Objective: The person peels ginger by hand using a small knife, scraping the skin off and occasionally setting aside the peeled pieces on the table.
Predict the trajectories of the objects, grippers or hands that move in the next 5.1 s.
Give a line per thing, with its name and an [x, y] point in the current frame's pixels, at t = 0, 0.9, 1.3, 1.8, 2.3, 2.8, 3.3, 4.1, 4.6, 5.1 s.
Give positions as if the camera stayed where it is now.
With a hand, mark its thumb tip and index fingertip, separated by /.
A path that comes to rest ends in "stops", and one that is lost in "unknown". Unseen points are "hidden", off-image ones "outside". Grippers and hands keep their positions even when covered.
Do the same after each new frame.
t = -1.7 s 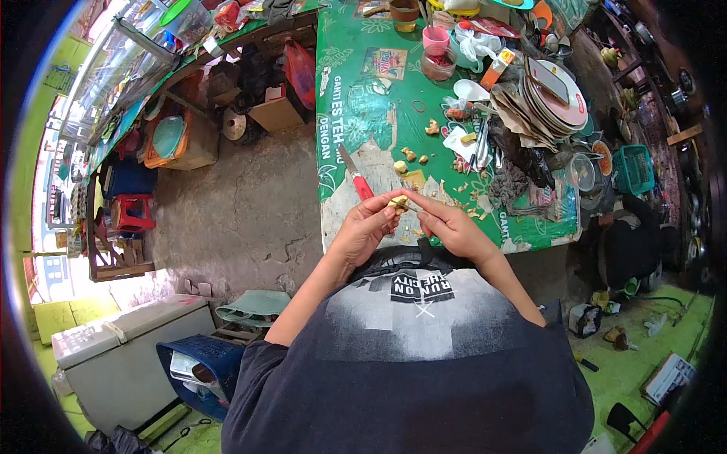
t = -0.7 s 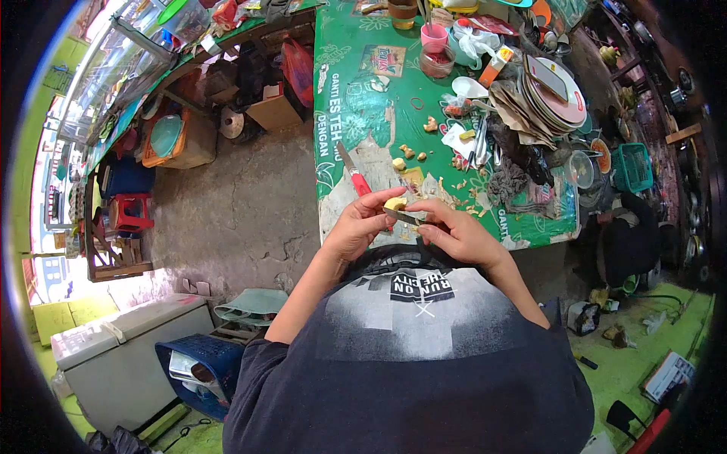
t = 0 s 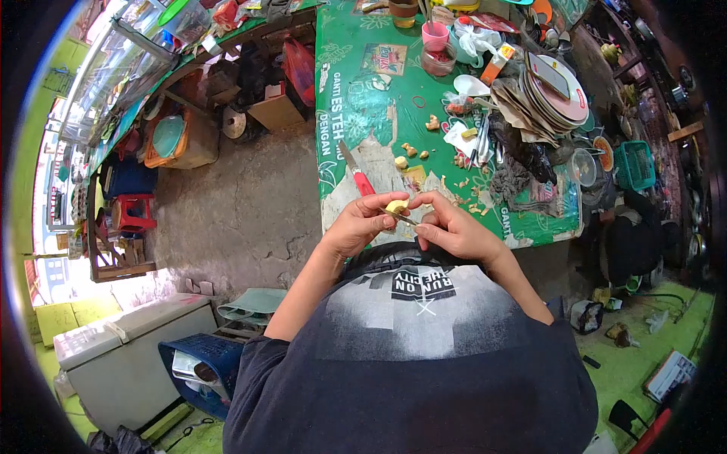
small red-handled knife with dark blade: [417, 225] [417, 220] [415, 222] [422, 219] [414, 205] [412, 204] [410, 200] [418, 200] [416, 212] [414, 212]
larger tapered ginger piece: [396, 207] [394, 218] [396, 221] [398, 213] [387, 189] [379, 188] [380, 188] [386, 186] [395, 198] [393, 198]
left hand: [390, 221]/[402, 195] [389, 219]/[403, 200] [392, 222]/[406, 205] [402, 222]/[405, 201] [391, 197]/[389, 186] [386, 193]/[375, 181] [388, 196]/[374, 184] [385, 194]/[382, 181] [389, 204]/[399, 186] [387, 204]/[397, 190]
right hand: [420, 230]/[411, 211] [422, 222]/[416, 220] [419, 224]/[414, 226] [425, 215]/[419, 223] [416, 213]/[407, 184] [417, 213]/[403, 186] [420, 211]/[405, 186] [420, 208]/[407, 183] [420, 217]/[402, 186] [416, 214]/[399, 193]

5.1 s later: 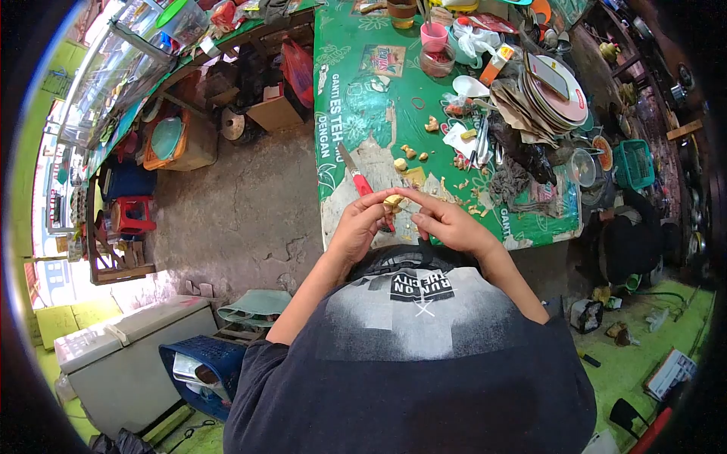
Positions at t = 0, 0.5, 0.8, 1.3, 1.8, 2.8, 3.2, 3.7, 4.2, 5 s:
small red-handled knife with dark blade: [413, 215] [414, 216] [423, 198] [411, 200] [410, 203] [427, 197] [425, 200] [413, 198] stops
larger tapered ginger piece: [393, 201] [391, 206] [388, 201] [389, 193] [383, 191] [399, 191] [394, 188] [394, 182] [397, 188] [397, 201]
left hand: [387, 207]/[397, 193] [384, 208]/[394, 194] [379, 200]/[397, 193] [375, 192]/[392, 187] [388, 199]/[384, 188] [399, 196]/[391, 186] [385, 189]/[392, 178] [389, 189]/[395, 176] [391, 194]/[397, 183] [388, 197]/[395, 196]
right hand: [416, 216]/[398, 196] [412, 213]/[395, 193] [426, 199]/[412, 177] [412, 207]/[398, 183] [411, 210]/[400, 186] [421, 183]/[418, 188] [425, 183]/[419, 171] [413, 204]/[404, 181] [412, 205]/[407, 184] [411, 203]/[407, 186]

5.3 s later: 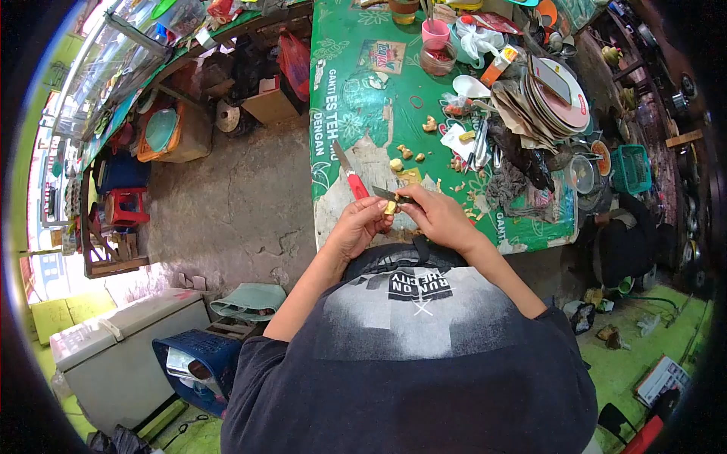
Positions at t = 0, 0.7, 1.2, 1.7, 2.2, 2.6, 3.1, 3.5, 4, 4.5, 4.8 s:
larger tapered ginger piece: [391, 207] [387, 195] [389, 195] [388, 195] [388, 199] [390, 198] [383, 190] [378, 188] [381, 191] stops
left hand: [382, 203]/[391, 203] [382, 205]/[386, 187] [385, 207]/[390, 195] [383, 205]/[388, 199] [385, 205]/[390, 199] [384, 204]/[390, 190] [375, 196]/[385, 181] [373, 194]/[377, 182] [375, 193]/[381, 188] [377, 197]/[383, 193] [380, 201]/[386, 197]
right hand: [406, 208]/[402, 191] [407, 215]/[397, 190] [405, 215]/[397, 191] [403, 214]/[396, 190] [402, 211]/[397, 192] [415, 191]/[406, 184] [406, 216]/[397, 191] stops

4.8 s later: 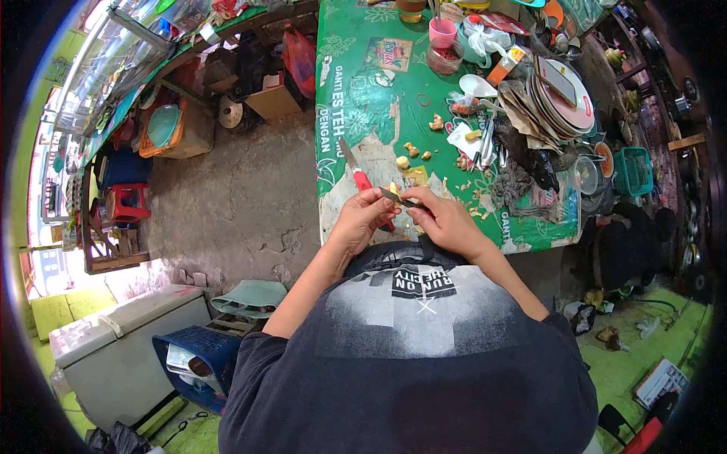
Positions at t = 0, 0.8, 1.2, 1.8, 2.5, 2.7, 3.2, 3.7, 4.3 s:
small red-handled knife with dark blade: [410, 204] [414, 208] [413, 205] [414, 207] [413, 200] [414, 200] [459, 195] [472, 203] [463, 194]
larger tapered ginger piece: [393, 191] [397, 193] [397, 192] [399, 199] [399, 204] [402, 204] [389, 159] [391, 155] [393, 150]
small round ginger piece: [427, 154] [427, 154] [427, 154] [427, 154] [427, 154] [427, 154] [427, 154] [434, 150] [412, 170]
left hand: [387, 198]/[393, 194] [390, 202]/[395, 199] [390, 200]/[395, 197] [392, 203]/[398, 200] [392, 200]/[398, 200] [392, 200]/[399, 198] [391, 168]/[386, 153] [431, 154]/[433, 142] [405, 171]/[412, 161]
right hand: [413, 214]/[407, 195] [416, 215]/[406, 190] [413, 214]/[403, 192] [416, 215]/[406, 195] [415, 208]/[408, 191] [417, 210]/[409, 193] [459, 185]/[457, 180] [464, 185]/[470, 187] [461, 171]/[447, 168]

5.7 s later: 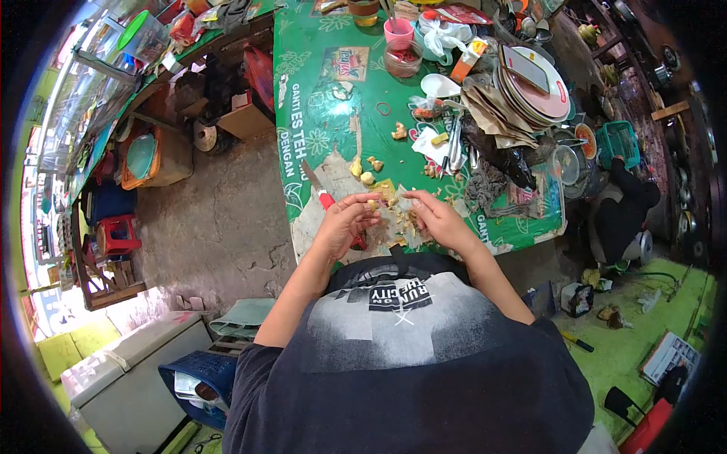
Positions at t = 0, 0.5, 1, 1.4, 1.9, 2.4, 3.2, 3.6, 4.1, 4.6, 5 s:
small red-handled knife with dark blade: [417, 218] [431, 167] [431, 197] [401, 203] [400, 213] [400, 219] [400, 229] [401, 237] [428, 241] [448, 227] [442, 218]
small round ginger piece: [373, 204] [380, 197] [400, 187] [384, 185] [383, 190] [387, 205] [384, 202] [382, 209] [404, 216] [428, 213] [422, 203]
left hand: [367, 203]/[376, 198] [376, 194]/[382, 191] [397, 190]/[399, 186] [375, 188]/[381, 180] [377, 197]/[381, 190] [381, 211]/[385, 203] [373, 211]/[378, 197] [372, 218]/[375, 204] [400, 227]/[401, 211] [427, 221]/[431, 209] [418, 209]/[424, 198]
right hand: [413, 208]/[405, 201] [428, 174]/[433, 165] [409, 188]/[410, 189] [404, 203]/[396, 183] [402, 220]/[393, 192] [402, 227]/[396, 202] [406, 236]/[393, 211] [405, 246]/[389, 222] [435, 251]/[419, 228] [454, 236]/[442, 216] [448, 222]/[434, 203]

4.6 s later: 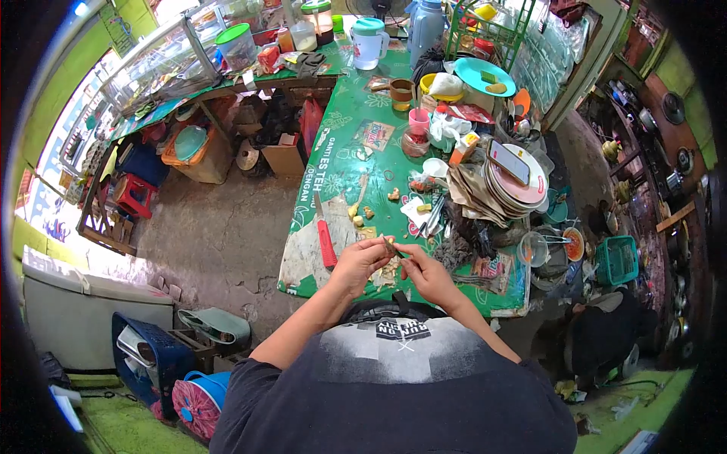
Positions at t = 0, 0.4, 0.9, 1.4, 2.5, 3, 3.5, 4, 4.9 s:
small red-handled knife with dark blade: [401, 257] [399, 250] [396, 247] [401, 248] [394, 258] [394, 259] [394, 259] [382, 250] [388, 244]
small round ginger piece: [389, 242] [388, 236] [384, 240] [385, 239] [378, 254] [367, 244] [358, 237] [347, 226] [362, 226]
left hand: [385, 244]/[392, 239] [382, 237]/[390, 233] [379, 242]/[387, 239] [382, 240]/[388, 239] [373, 250]/[380, 251] [360, 248]/[369, 236] [350, 241]/[358, 230] [340, 227]/[348, 219] [355, 224]/[363, 218]
right hand: [404, 264]/[398, 246] [403, 253]/[396, 237] [401, 253]/[395, 241] [403, 247]/[393, 240] [396, 255]/[384, 250] [392, 257]/[396, 246] [393, 244]/[390, 238] [385, 237]/[377, 225] [391, 229]/[388, 220]

